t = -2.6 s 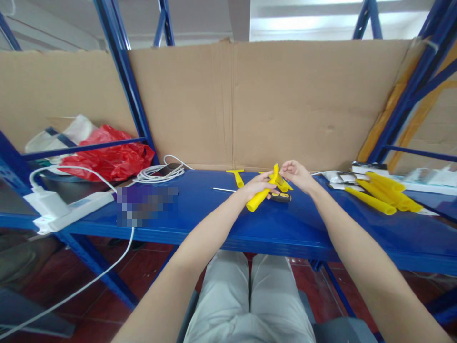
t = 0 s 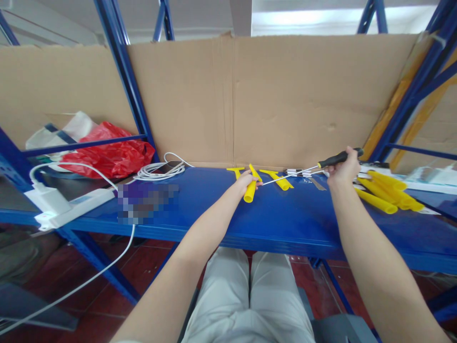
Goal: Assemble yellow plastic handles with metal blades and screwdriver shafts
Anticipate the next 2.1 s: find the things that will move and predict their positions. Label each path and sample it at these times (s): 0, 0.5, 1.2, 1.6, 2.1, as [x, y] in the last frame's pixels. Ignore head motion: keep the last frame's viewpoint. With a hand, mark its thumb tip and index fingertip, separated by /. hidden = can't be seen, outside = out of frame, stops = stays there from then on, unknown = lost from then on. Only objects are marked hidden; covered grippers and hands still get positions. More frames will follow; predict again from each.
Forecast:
right hand: [345, 144]/[344, 153] [356, 152]/[354, 155] stops

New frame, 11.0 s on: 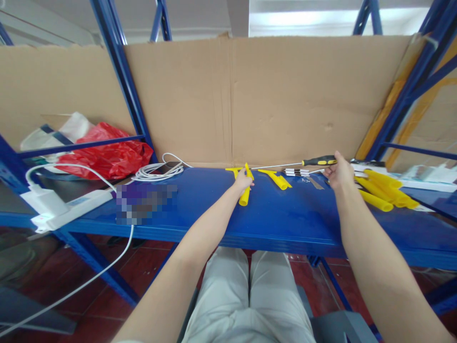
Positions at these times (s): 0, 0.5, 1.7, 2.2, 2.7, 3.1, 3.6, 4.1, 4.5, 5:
long screwdriver with black and yellow grip: [299, 163] [298, 161] [299, 164] [298, 168] [297, 172] [292, 177] [297, 189] stops

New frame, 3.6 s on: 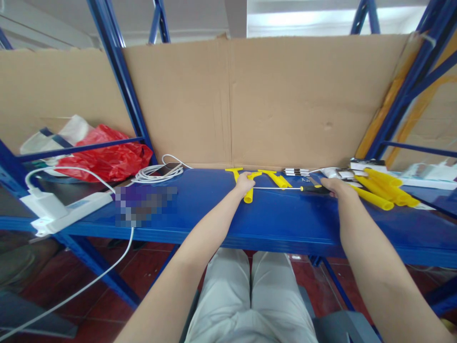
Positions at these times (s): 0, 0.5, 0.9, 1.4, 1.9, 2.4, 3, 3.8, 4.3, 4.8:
yellow scraper with tubular handle: [249, 189] [250, 188] [252, 187] [254, 187] [254, 187] [253, 185] [241, 177] [239, 171] [267, 184] [268, 187]
black and white cardboard sleeve: [303, 171] [303, 171] [303, 171] [296, 171] [294, 154] [303, 153] [282, 153] [265, 164] [259, 166] [262, 162]
left hand: [252, 185]/[251, 174] [254, 186]/[253, 174] [260, 184]/[253, 173] [260, 181]/[256, 174] [260, 179]/[250, 170] [258, 178]/[252, 170] [240, 167]/[236, 164] [236, 164]/[227, 163] [254, 165]/[254, 163] [255, 159]/[252, 160]
right hand: [317, 181]/[320, 188] [313, 175]/[317, 172] [299, 171]/[305, 166] [298, 172]/[302, 170] [303, 153]/[314, 151] [310, 161]/[320, 160] [289, 161]/[295, 160] [273, 167]/[276, 166] [266, 167]/[276, 169] [269, 164]/[280, 168]

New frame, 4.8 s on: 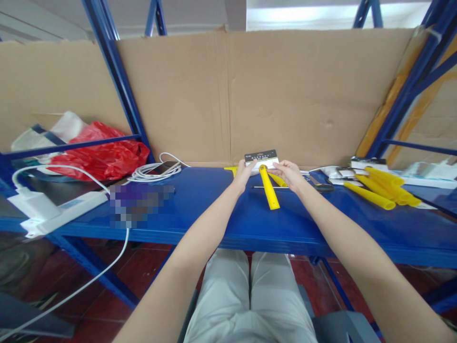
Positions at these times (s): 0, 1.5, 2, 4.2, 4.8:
yellow scraper with tubular handle: [268, 186] [269, 187] [269, 187] [358, 192] [360, 194]
black and white cardboard sleeve: [261, 161] [264, 163] [260, 161] [343, 175] [342, 176]
left hand: [255, 158]/[252, 159] [271, 182]/[264, 167] [270, 181]/[259, 162] [262, 186]/[268, 169] [262, 187]/[270, 171]
right hand: [268, 163]/[280, 166] [270, 167]/[280, 168] [262, 170]/[271, 167] [342, 182]/[339, 179] unknown

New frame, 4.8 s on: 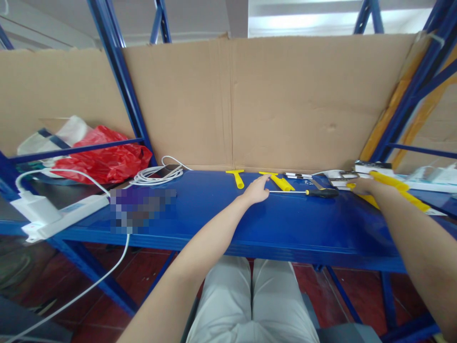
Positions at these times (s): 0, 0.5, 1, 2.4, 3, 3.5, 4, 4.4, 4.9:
small yellow T-shaped plastic piece: [237, 176] [237, 176] [237, 175] [245, 178] [248, 180] [249, 180] [255, 174] [264, 180] [268, 180]
flat metal blade: [316, 184] [316, 184] [316, 184] [316, 184] [316, 184] [318, 183] [310, 175] [280, 168] [273, 176]
left hand: [264, 191]/[272, 175] [264, 191]/[272, 175] [251, 181]/[252, 174] [245, 186]/[240, 177] [245, 187]/[241, 179] [243, 188]/[243, 182] [253, 181]/[247, 180] [259, 187]/[257, 184] [262, 188]/[261, 184]

